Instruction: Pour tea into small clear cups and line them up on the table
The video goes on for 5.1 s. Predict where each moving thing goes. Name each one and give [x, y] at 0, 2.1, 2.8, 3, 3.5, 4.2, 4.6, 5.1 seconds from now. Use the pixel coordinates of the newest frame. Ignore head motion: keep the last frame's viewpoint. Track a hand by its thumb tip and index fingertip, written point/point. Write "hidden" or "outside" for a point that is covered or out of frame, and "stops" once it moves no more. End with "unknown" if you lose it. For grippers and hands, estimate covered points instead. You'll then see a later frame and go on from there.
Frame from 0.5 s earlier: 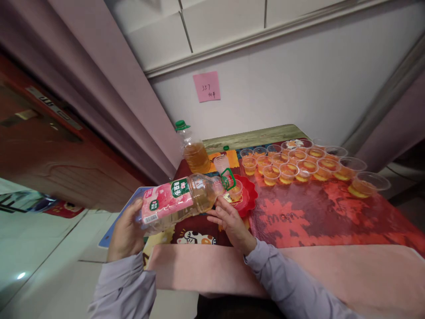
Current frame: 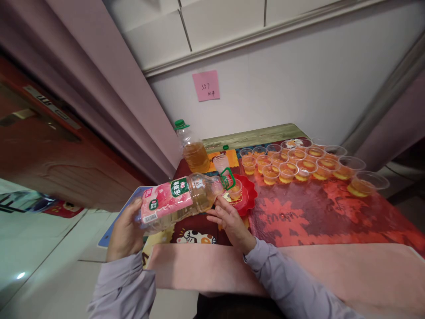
large clear tea bottle with pink label and green handle: [180, 199] [171, 199] [174, 200] [172, 199] [172, 199] [171, 200] [175, 200] [179, 201]
small clear plastic cup: [234, 190] [232, 190] [237, 188] [269, 181] [337, 181] stops
left hand: [148, 198]/[150, 196] [162, 218]/[177, 206] stops
right hand: [214, 207]/[213, 194] [229, 194]/[234, 178] [231, 193]/[239, 181] [261, 183]/[272, 174] [328, 178]/[340, 173] [329, 178]/[342, 170] [271, 164]/[270, 155] [223, 165]/[221, 166]

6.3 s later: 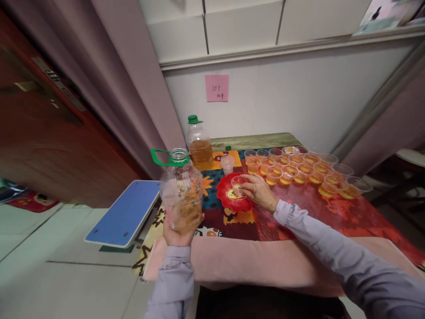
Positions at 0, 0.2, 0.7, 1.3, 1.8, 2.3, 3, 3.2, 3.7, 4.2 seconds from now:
large clear tea bottle with pink label and green handle: [181, 193] [182, 193] [181, 193] [189, 196] [192, 197] [193, 194] [194, 191] stops
left hand: [167, 208]/[184, 199] [167, 207]/[185, 199] [167, 208]/[184, 197] [156, 211]/[164, 199] [156, 203]/[164, 198] [159, 194]/[162, 193] [160, 189]/[162, 190] [159, 189]/[162, 189] [158, 187]/[160, 188] [159, 184]/[160, 186]
right hand: [241, 188]/[238, 190] [242, 190]/[239, 180] [238, 190]/[241, 173] [231, 195]/[231, 182] [228, 202]/[227, 186] [231, 201]/[226, 187] stops

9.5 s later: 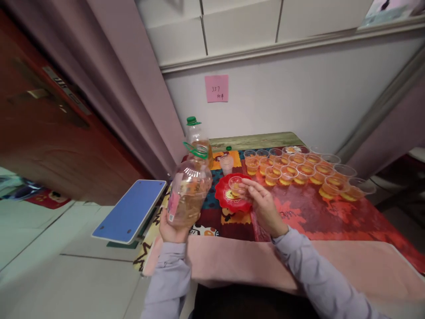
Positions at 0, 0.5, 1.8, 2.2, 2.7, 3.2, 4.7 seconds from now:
large clear tea bottle with pink label and green handle: [190, 188] [184, 194] [177, 193] stops
small clear plastic cup: [236, 187] [236, 187] [306, 180] [308, 184] [310, 184] stops
left hand: [171, 203]/[179, 196] [165, 211]/[179, 198] stops
right hand: [248, 187]/[243, 181] [236, 189]/[238, 176] [297, 180]/[307, 175] [301, 183]/[310, 179] [302, 182]/[312, 178] [301, 158]/[302, 155] [280, 175]/[287, 161]

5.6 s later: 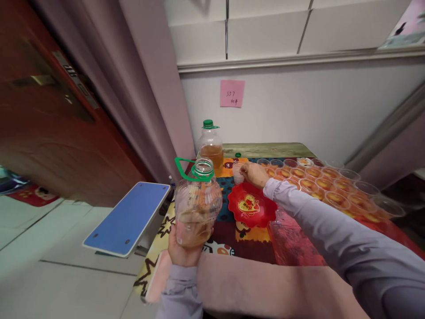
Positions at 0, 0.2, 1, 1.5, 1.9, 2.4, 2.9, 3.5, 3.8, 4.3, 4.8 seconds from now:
large clear tea bottle with pink label and green handle: [198, 206] [197, 206] [197, 200] [194, 200] [203, 203] [212, 206] [211, 204] [214, 202] stops
small clear plastic cup: [238, 171] [240, 170] [253, 198] stops
left hand: [176, 220]/[191, 207] [176, 221]/[190, 207] [172, 221]/[183, 208] [154, 215]/[166, 206] [164, 212]/[173, 204] [172, 209]/[175, 205] [177, 202]/[175, 202] [185, 196]/[181, 196] [188, 195]/[181, 196] [191, 193]/[183, 194] [192, 192]/[183, 195]
right hand: [243, 172]/[243, 175] [242, 170]/[243, 170] [259, 201]/[255, 193] [256, 201]/[260, 186] [263, 202]/[261, 187] [251, 225]/[246, 202] [248, 229]/[242, 202] stops

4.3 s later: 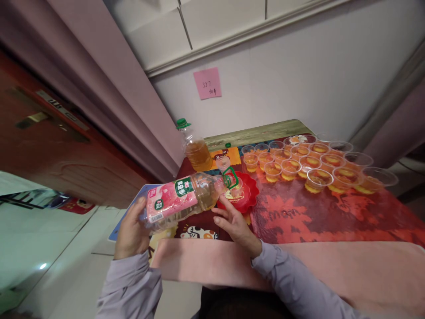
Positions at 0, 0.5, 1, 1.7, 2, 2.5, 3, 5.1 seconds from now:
large clear tea bottle with pink label and green handle: [183, 198] [183, 198] [182, 198] [182, 198] [182, 198] [181, 198] [182, 198] [181, 189]
left hand: [154, 195]/[151, 196] [154, 195]/[151, 198] [151, 195]/[151, 196] [151, 195]/[150, 197] [151, 195]/[149, 197] [149, 195]/[149, 197] [147, 195]/[150, 196] [170, 206]/[182, 196]
right hand: [215, 219]/[218, 194] [215, 219]/[218, 194] [214, 220]/[217, 194] [214, 221]/[217, 194] [214, 220]/[217, 194] [214, 222]/[217, 194] [213, 222]/[218, 194] [241, 193]/[242, 182]

